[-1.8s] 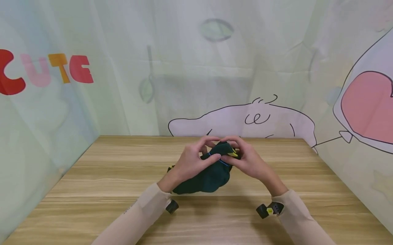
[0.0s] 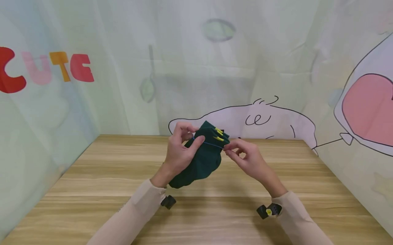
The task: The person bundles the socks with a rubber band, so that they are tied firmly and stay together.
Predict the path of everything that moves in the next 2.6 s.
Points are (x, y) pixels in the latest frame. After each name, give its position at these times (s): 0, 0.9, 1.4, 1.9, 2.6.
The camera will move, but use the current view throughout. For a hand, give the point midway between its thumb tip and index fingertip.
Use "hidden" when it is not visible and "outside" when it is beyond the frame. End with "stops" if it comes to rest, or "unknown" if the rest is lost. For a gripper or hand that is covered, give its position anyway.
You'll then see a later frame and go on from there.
blue rubber band: (214, 145) (211, 147) (213, 153) (222, 146) (224, 135)
left hand: (192, 134) (184, 132) (191, 132) (193, 127) (193, 127)
right hand: (218, 151) (215, 159) (219, 172) (231, 159) (246, 128)

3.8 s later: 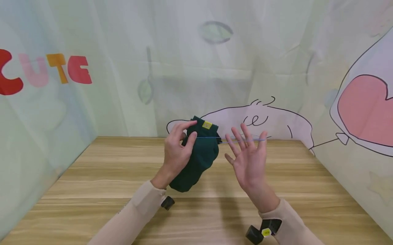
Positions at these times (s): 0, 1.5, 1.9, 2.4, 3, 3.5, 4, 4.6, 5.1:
dark green socks: (198, 155) (202, 156) (203, 158) (205, 160) (201, 166) (199, 175) (197, 182) (195, 187) (194, 183)
blue rubber band: (226, 138) (219, 138) (220, 141) (224, 144) (228, 152) (234, 146) (220, 156) (214, 165) (216, 165)
left hand: (189, 127) (181, 125) (184, 126) (188, 125) (193, 130) (203, 143) (205, 150) (204, 158) (206, 155)
right hand: (245, 127) (234, 130) (230, 132) (231, 132) (228, 130) (217, 137) (203, 149) (196, 159) (197, 159)

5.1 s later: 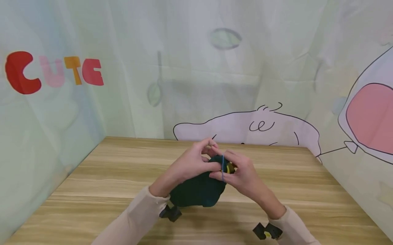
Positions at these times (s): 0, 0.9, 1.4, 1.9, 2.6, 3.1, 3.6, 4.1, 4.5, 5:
dark green socks: (200, 185) (203, 172) (204, 176) (205, 167) (205, 166) (204, 169) (202, 170) (205, 175) (206, 173) (207, 172)
blue rubber band: (223, 167) (229, 155) (226, 150) (224, 146) (217, 156) (216, 155) (210, 159) (217, 163) (219, 155) (226, 155)
left hand: (213, 158) (219, 161) (216, 154) (213, 152) (208, 147) (203, 146) (199, 147) (207, 154) (211, 154) (206, 156)
right hand: (204, 162) (212, 151) (214, 149) (218, 147) (215, 152) (216, 152) (212, 159) (217, 158) (221, 153) (229, 149)

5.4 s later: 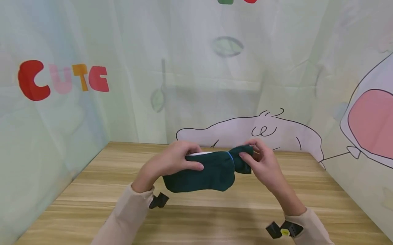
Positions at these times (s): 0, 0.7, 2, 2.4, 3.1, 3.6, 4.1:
dark green socks: (206, 171) (212, 168) (208, 178) (212, 180) (212, 186) stops
blue rubber band: (232, 159) (237, 157) (230, 171) (233, 174) (232, 180) stops
left hand: (195, 164) (189, 153) (188, 161) (192, 165) (189, 167) (188, 171) (185, 176)
right hand: (234, 150) (236, 148) (227, 161) (230, 163) (229, 169) stops

